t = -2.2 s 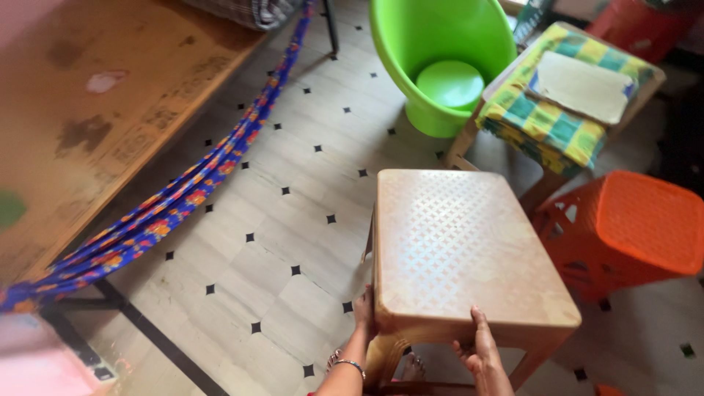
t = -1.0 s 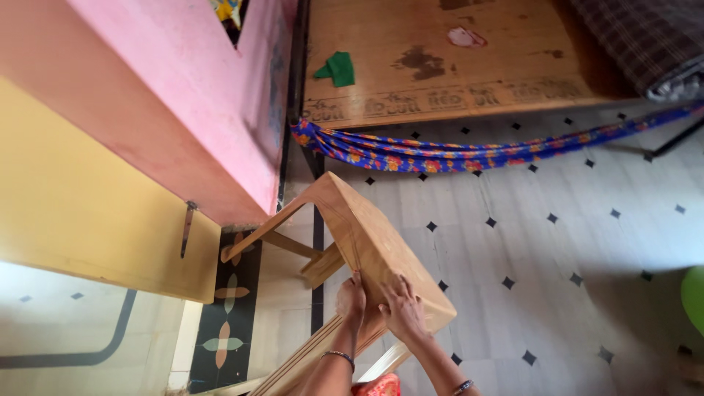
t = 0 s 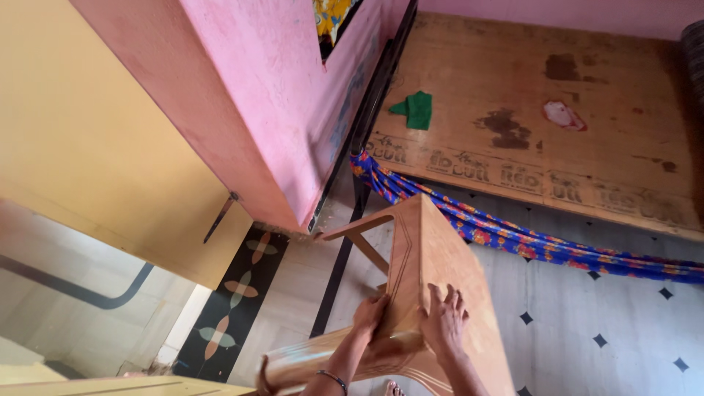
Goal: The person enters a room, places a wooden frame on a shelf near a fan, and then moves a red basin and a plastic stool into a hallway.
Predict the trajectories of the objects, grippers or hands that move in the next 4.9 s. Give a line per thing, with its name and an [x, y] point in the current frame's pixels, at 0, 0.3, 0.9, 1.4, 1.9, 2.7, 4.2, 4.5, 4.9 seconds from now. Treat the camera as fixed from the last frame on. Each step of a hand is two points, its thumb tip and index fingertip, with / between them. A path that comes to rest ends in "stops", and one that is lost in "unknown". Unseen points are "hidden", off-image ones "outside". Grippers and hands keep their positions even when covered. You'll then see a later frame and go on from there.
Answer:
tan plastic stool: [435, 291] [419, 287] [388, 274] [366, 248] [328, 232] [323, 245] [355, 280] [358, 291] [387, 312]
yellow wooden door leaf: [104, 160] [104, 160] [104, 160] [13, 112] outside [49, 138] [167, 90] [217, 199] [217, 199]
left hand: [387, 294]/[387, 301] [359, 289]/[361, 297] [288, 239]/[283, 234] outside outside [68, 150]/[23, 160] [269, 113]/[228, 81] [312, 248]/[307, 248] [349, 292]/[340, 304]
right hand: [418, 309]/[429, 282] [388, 306]/[397, 287] [336, 292]/[347, 275] [322, 260]/[332, 246] [278, 257]/[286, 244] [268, 276]/[273, 260] [308, 299]/[317, 285] [308, 310]/[318, 291] [327, 351]/[341, 325]

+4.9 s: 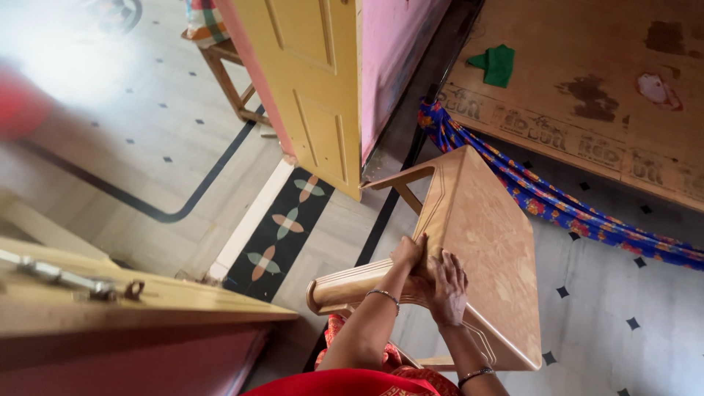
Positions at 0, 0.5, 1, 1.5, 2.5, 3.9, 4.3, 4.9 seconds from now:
tan plastic stool: [473, 253] [502, 276] [480, 283] [432, 298] [343, 243] [303, 179] [292, 177] [277, 176]
left hand: [428, 232]/[413, 243] [467, 266]/[457, 280] [429, 301]/[427, 313] [364, 337]/[369, 343] [300, 285]/[285, 298] [250, 224]/[258, 237] [238, 230]/[246, 239] [216, 237]/[228, 248]
right hand: [419, 276]/[435, 256] [478, 318]/[496, 293] [465, 355]/[524, 351] [452, 356]/[443, 366] [363, 284]/[370, 293] [311, 182]/[325, 189] [312, 185]/[321, 189] [285, 176]/[284, 178]

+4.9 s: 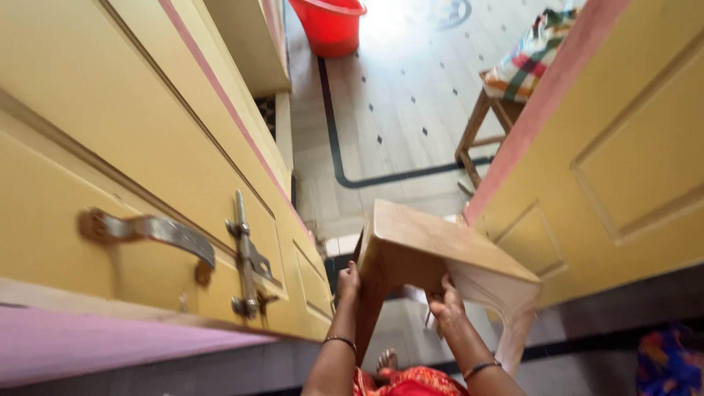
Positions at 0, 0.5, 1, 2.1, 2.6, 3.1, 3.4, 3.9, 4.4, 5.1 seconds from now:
tan plastic stool: [440, 259] [430, 211] [416, 155] [393, 35] [390, 9] outside outside outside outside outside
left hand: [352, 254]/[351, 266] [348, 222]/[353, 235] [347, 169]/[350, 191] [327, 64]/[335, 74] [332, 37]/[339, 45] outside outside outside outside outside
right hand: [447, 267]/[444, 264] [435, 236]/[431, 235] [433, 188]/[424, 187] [399, 61]/[395, 63] [394, 31]/[391, 33] outside outside outside outside outside

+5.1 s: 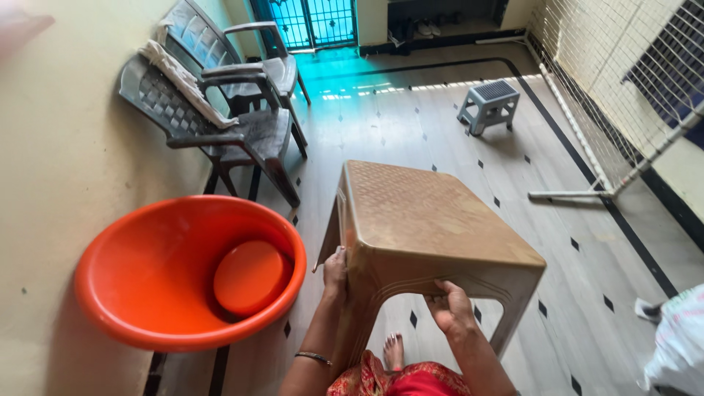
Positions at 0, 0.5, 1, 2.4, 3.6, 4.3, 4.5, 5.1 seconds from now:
tan plastic stool: [424, 229] [434, 179] [436, 112] [399, 68] [382, 91] [382, 97] [382, 97] hidden
left hand: [341, 245]/[350, 253] [364, 193]/[374, 201] [379, 130]/[388, 139] [362, 77]/[360, 91] [378, 100]/[368, 104] [397, 114]/[399, 119] [458, 120]/[459, 125] [601, 236]/[602, 246]
right hand: [439, 281]/[437, 275] [445, 220]/[440, 218] [456, 149]/[451, 149] [413, 88]/[405, 100] [403, 102]/[402, 110] [468, 126]/[463, 127] [517, 161]/[513, 158] [611, 301]/[610, 295]

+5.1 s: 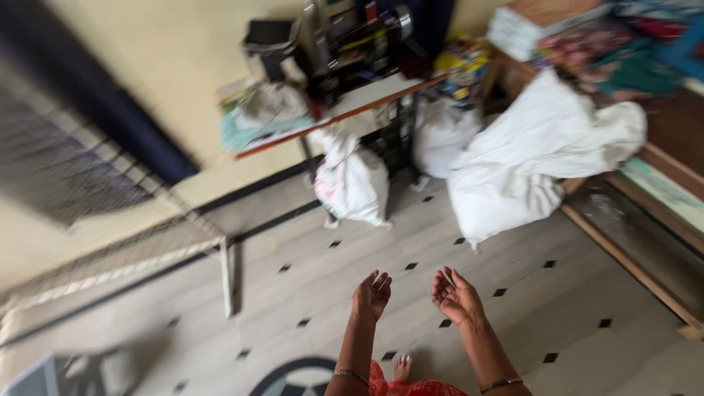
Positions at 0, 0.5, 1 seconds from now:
left hand: [372, 268]/[377, 265] [489, 241]/[492, 242] [683, 271]/[685, 275]
right hand: [453, 266]/[444, 266] [568, 275]/[558, 271] outside

